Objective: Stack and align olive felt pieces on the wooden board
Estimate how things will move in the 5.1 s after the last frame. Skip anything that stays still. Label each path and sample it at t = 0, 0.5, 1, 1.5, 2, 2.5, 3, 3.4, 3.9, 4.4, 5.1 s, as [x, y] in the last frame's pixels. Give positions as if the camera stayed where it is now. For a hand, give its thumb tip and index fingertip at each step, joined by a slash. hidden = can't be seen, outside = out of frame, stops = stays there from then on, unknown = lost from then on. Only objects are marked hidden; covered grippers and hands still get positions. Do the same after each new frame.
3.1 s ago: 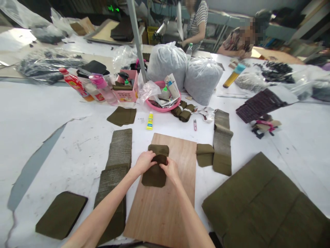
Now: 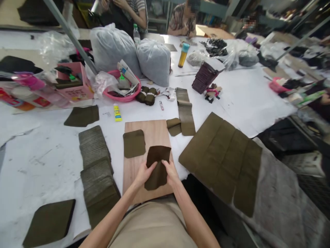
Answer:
stack of olive felt pieces: [157, 167] [156, 169] [156, 168] [158, 169] [156, 163] [157, 165] [159, 163] [159, 162] [159, 158] stops
left hand: [157, 162]/[157, 160] [157, 164]/[157, 160] [158, 164]/[158, 162] [160, 164]/[159, 160] [160, 162]/[158, 160] [160, 162]/[159, 160] [160, 160]/[159, 156] [159, 160]/[159, 157] [157, 159]/[154, 150] [154, 165]/[156, 161] [152, 169]/[155, 164]
right hand: [162, 161]/[160, 158] [161, 163]/[160, 160] [162, 164]/[161, 160] [164, 166]/[163, 159] [163, 162]/[161, 158] [163, 162]/[162, 157] [163, 161]/[162, 155] [164, 160]/[163, 155] [164, 159]/[165, 150] [162, 164]/[159, 160] [160, 167]/[156, 165]

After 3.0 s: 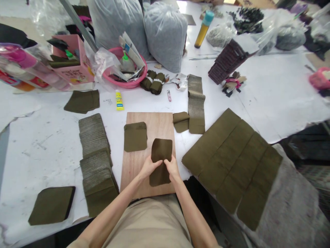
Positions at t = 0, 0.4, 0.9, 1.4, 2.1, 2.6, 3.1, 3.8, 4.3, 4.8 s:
stack of olive felt pieces: [160, 163] [161, 161] [161, 156] [160, 153] [160, 154] [160, 155] [159, 157] stops
left hand: [162, 160]/[161, 154] [161, 159]/[161, 156] [159, 157]/[157, 147] [155, 163]/[158, 158] [153, 166]/[156, 161] [148, 151]/[152, 144] [154, 140]/[158, 135] stops
right hand: [165, 160]/[165, 154] [166, 159]/[166, 153] [167, 158]/[169, 147] [164, 163]/[161, 158] [162, 166]/[158, 163] [156, 160]/[156, 149] [154, 163]/[155, 150] [152, 167]/[152, 154] [152, 162]/[153, 149] [154, 158]/[156, 145]

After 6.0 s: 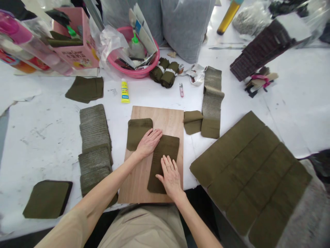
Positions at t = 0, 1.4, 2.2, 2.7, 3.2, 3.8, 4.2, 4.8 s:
left hand: [159, 140]/[164, 134] [159, 140]/[164, 133] [157, 170]/[156, 170] [157, 168]/[154, 170] [157, 167]/[153, 169] [157, 166]/[154, 167] [156, 166]/[156, 162] [157, 166]/[156, 165]
right hand: [158, 171]/[161, 156] [170, 173]/[172, 160] [173, 169]/[174, 171] [174, 169]/[174, 171] [174, 168]/[174, 170] [174, 168]/[175, 170] [174, 167]/[174, 163] [171, 168]/[175, 169]

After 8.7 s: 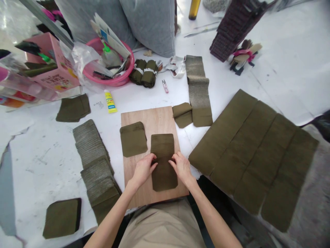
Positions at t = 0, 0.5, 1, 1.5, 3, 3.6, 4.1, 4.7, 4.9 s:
left hand: [155, 163]/[156, 161] [154, 160]/[154, 156] [149, 161]/[152, 152] [144, 162]/[147, 153] [158, 156]/[159, 144] [151, 159]/[154, 149] stops
right hand: [171, 161]/[173, 161] [171, 160]/[173, 159] [160, 161]/[162, 148] [152, 162]/[154, 148] [163, 163]/[168, 150] [162, 161]/[167, 149] stops

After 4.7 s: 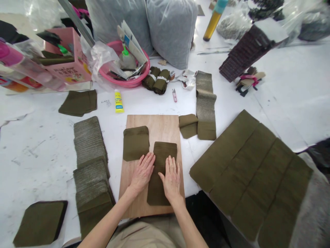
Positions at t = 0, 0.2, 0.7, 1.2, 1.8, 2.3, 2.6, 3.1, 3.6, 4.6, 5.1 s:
left hand: [151, 166]/[156, 156] [152, 166]/[156, 156] [157, 165]/[161, 154] [162, 167]/[164, 154] [160, 161]/[163, 151] [161, 159]/[159, 157] [160, 160]/[157, 158] [157, 172]/[156, 171] [156, 171]/[154, 172] [155, 171]/[153, 173] [154, 171]/[148, 169]
right hand: [161, 170]/[167, 157] [161, 170]/[168, 156] [168, 164]/[171, 153] [174, 158]/[172, 152] [172, 158]/[172, 157] [173, 160]/[173, 159] [171, 170]/[174, 170] [171, 171]/[173, 170] [172, 171]/[175, 163] [172, 170]/[180, 155] [173, 167]/[179, 155]

